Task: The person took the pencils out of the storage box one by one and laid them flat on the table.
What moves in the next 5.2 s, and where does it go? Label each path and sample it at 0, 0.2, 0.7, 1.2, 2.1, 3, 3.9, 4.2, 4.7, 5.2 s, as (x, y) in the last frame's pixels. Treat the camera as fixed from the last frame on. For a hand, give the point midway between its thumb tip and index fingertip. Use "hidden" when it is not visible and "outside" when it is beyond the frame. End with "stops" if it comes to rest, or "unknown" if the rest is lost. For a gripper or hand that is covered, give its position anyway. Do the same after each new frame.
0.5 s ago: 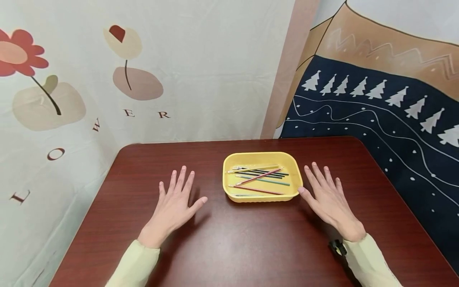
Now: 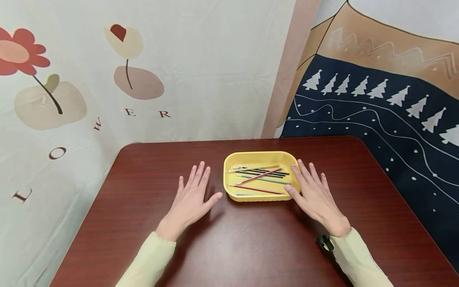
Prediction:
pinkish-red pencil: (259, 177) (259, 177) (259, 177) (259, 177) (259, 177) (257, 178) (266, 173) (273, 177) (290, 182) (311, 181)
left hand: (208, 181) (214, 180) (225, 179) stops

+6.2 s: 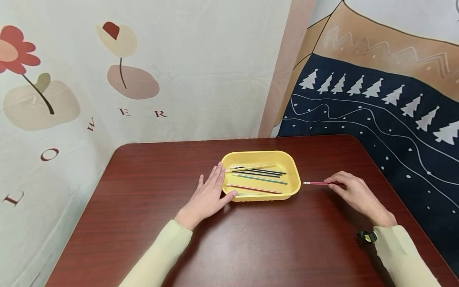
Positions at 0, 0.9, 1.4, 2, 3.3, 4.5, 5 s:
right hand: (321, 185) (316, 186) (312, 187) (311, 188) (278, 171) (235, 178) (232, 182)

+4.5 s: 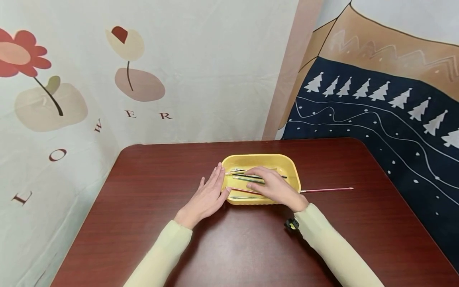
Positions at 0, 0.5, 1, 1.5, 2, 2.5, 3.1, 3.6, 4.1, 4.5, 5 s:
red pencil: (251, 192) (251, 192) (251, 192) (251, 192) (249, 190) (252, 188) (257, 181) (264, 176) (270, 172) (276, 171) (293, 175)
right hand: (239, 180) (236, 185) (236, 189) (237, 192) (239, 193) (240, 189) (243, 183) (247, 176) (251, 172) (261, 171) (277, 174)

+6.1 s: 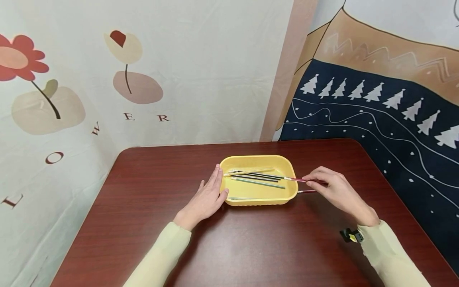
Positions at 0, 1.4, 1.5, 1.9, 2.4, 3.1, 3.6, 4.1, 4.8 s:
red pencil: (311, 182) (326, 191) stops
right hand: (300, 183) (315, 192) (315, 192) (314, 195) stops

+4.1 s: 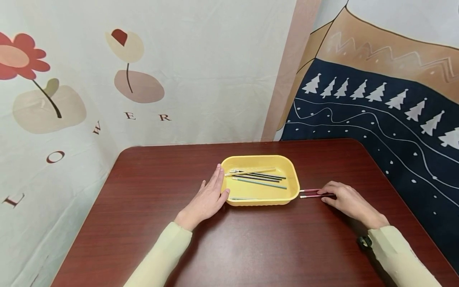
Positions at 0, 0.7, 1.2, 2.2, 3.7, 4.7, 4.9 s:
right hand: (315, 198) (316, 198) (310, 190) (274, 176) (241, 173) (242, 178) (242, 179)

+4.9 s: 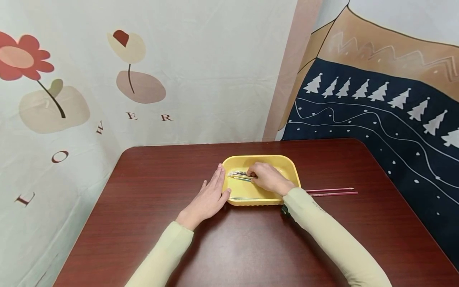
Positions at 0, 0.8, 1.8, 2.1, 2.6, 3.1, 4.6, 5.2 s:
yellow pencil: (252, 176) (253, 177) (260, 172) (263, 172) (268, 174) (279, 175) (311, 184) (322, 189)
right hand: (244, 179) (244, 179) (249, 174) (253, 174) (259, 177) (269, 178) (305, 185) (315, 191)

